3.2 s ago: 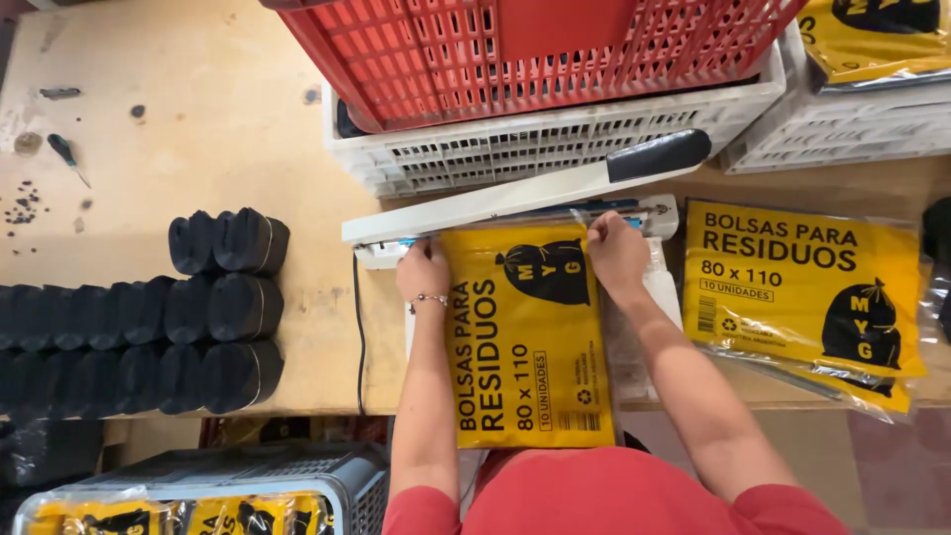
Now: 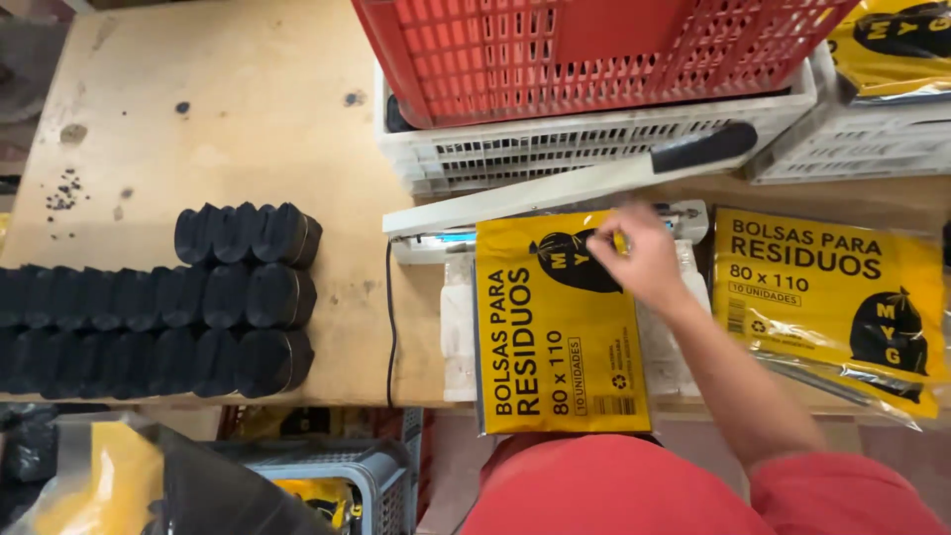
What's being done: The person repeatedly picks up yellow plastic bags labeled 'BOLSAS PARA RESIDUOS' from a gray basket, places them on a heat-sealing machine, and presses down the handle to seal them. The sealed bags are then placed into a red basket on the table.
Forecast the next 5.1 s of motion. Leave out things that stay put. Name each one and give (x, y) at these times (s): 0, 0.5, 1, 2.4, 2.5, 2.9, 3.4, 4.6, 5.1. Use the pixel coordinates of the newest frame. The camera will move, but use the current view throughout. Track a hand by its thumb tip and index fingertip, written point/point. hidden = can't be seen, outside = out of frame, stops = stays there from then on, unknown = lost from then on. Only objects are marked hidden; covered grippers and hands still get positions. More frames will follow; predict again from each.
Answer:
yellow pack of garbage bags: (560, 324) (552, 327) outside (894, 33) stops
yellow pack of garbage bags: hidden hidden (415, 288) (580, 326) (578, 326) (570, 325) (572, 316) (565, 304) (558, 276)
white heat sealer arm with black grip: (572, 184) (572, 184) (572, 184) (572, 184) (572, 184) (572, 184) (572, 184) (555, 198) (553, 193)
right hand: (577, 241)/(593, 228) (610, 317)/(636, 309) outside (627, 244)/(634, 239) (626, 232)/(630, 231) (627, 231)/(633, 232) (622, 212)/(627, 216) (550, 185)/(579, 188) (547, 184)/(575, 173)

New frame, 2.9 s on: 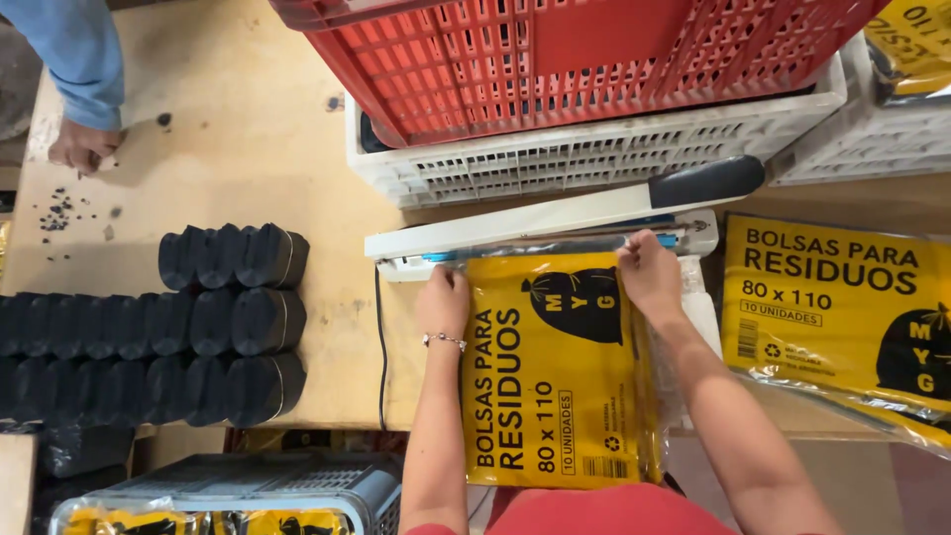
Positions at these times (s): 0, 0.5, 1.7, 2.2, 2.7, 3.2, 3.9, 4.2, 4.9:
yellow pack of garbage bags: (554, 366) (556, 355) (545, 351) (538, 319) (538, 322) (551, 353) (604, 359) (881, 261) outside
white heat sealer arm with black grip: (565, 213) (565, 213) (537, 230) (533, 226) (532, 227) (541, 228) (570, 222) stops
left hand: (459, 275)/(457, 278) (454, 263)/(451, 269) (480, 289)/(457, 297) (482, 291)/(461, 303) (491, 309)/(459, 313) (493, 316)/(465, 319) (509, 350)/(497, 351) (502, 342)/(459, 321) (472, 298)/(467, 302)
right hand: (621, 252)/(628, 252) (616, 233)/(622, 235) (531, 215)/(567, 210) (528, 214)/(562, 195) (527, 214)/(562, 195) (544, 205)/(567, 200) (660, 362)/(665, 339) (924, 317)/(946, 313) (668, 267)/(664, 259)

